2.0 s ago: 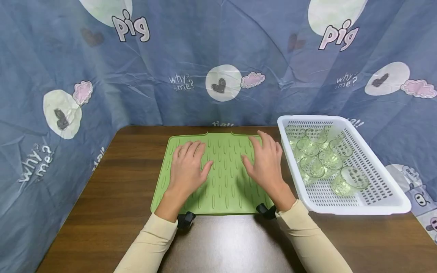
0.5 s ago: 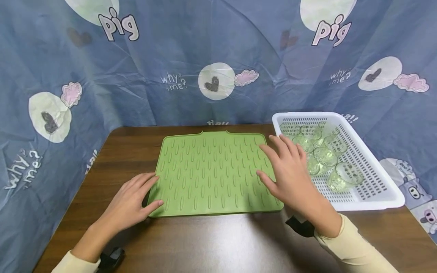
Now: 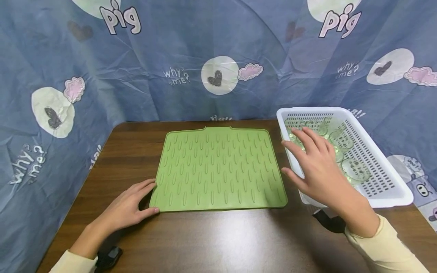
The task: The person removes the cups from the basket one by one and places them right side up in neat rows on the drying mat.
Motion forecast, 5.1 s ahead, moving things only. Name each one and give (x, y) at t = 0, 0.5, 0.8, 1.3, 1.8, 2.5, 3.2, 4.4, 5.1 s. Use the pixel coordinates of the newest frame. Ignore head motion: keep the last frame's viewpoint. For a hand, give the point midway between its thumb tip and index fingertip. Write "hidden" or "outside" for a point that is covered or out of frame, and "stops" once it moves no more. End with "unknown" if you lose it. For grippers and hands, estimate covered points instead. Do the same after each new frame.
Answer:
clear green glass cup: (354, 171) (354, 171) (354, 171) (354, 171) (354, 171) (354, 171) (348, 172) (350, 170) (357, 160)
right hand: (277, 155) (308, 155) (328, 150) (346, 149) (360, 156) (351, 159) (343, 167) (344, 166) (352, 158)

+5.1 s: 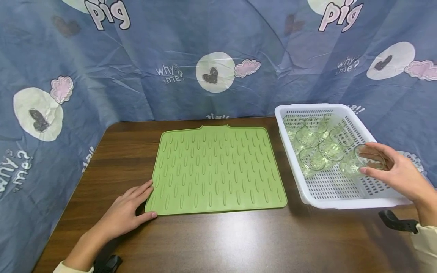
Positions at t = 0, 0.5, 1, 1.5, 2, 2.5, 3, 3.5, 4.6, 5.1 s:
clear green glass cup: (359, 161) (362, 159) (355, 152) (335, 139) (288, 130) (263, 125) (236, 130) (218, 137) (195, 133) (180, 133)
right hand: (352, 157) (356, 153) (349, 145) (323, 135) (276, 126) (252, 124) (226, 129) (207, 132) (187, 127) (172, 127)

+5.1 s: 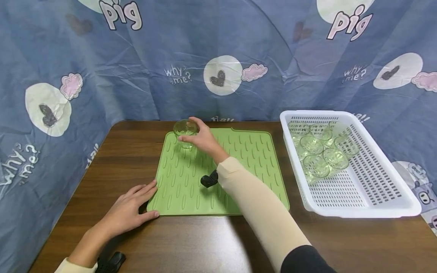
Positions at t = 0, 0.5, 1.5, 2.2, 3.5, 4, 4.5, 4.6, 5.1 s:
clear green glass cup: (186, 134) (176, 139) stops
right hand: (178, 127) (169, 131) (168, 131) (173, 124) (229, 133) (258, 139) (319, 142) (323, 144) (311, 159)

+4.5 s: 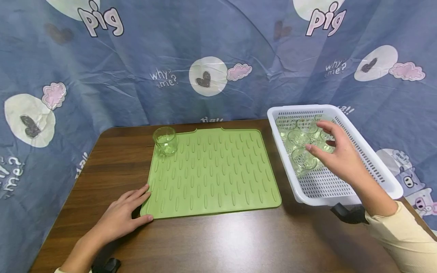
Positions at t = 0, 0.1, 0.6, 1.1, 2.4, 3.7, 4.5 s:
clear green glass cup: (302, 162) (302, 162) (302, 162) (304, 162) (307, 169) stops
right hand: (304, 135) (308, 137) (298, 152) (295, 157) (294, 167) (294, 170) (293, 171)

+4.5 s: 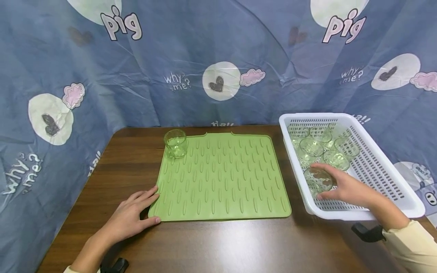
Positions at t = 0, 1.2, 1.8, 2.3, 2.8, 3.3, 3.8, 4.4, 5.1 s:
clear green glass cup: (318, 181) (333, 168) (336, 160) (327, 156) (298, 150) (262, 148) (242, 138) (225, 137) (220, 134)
right hand: (304, 180) (322, 164) (324, 158) (315, 154) (286, 146) (251, 146) (232, 137) (216, 132) (210, 128)

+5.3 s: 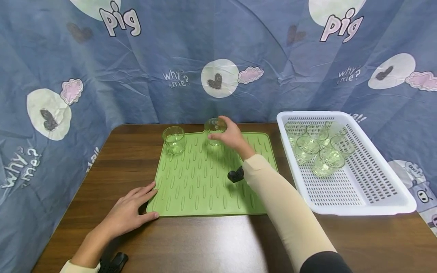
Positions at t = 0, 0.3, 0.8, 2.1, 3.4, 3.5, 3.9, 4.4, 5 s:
clear green glass cup: (216, 132) (213, 133) (203, 138) (200, 141) stops
right hand: (207, 126) (205, 127) (195, 131) (192, 134) (204, 133) (205, 138) (212, 149) (247, 141) (299, 130)

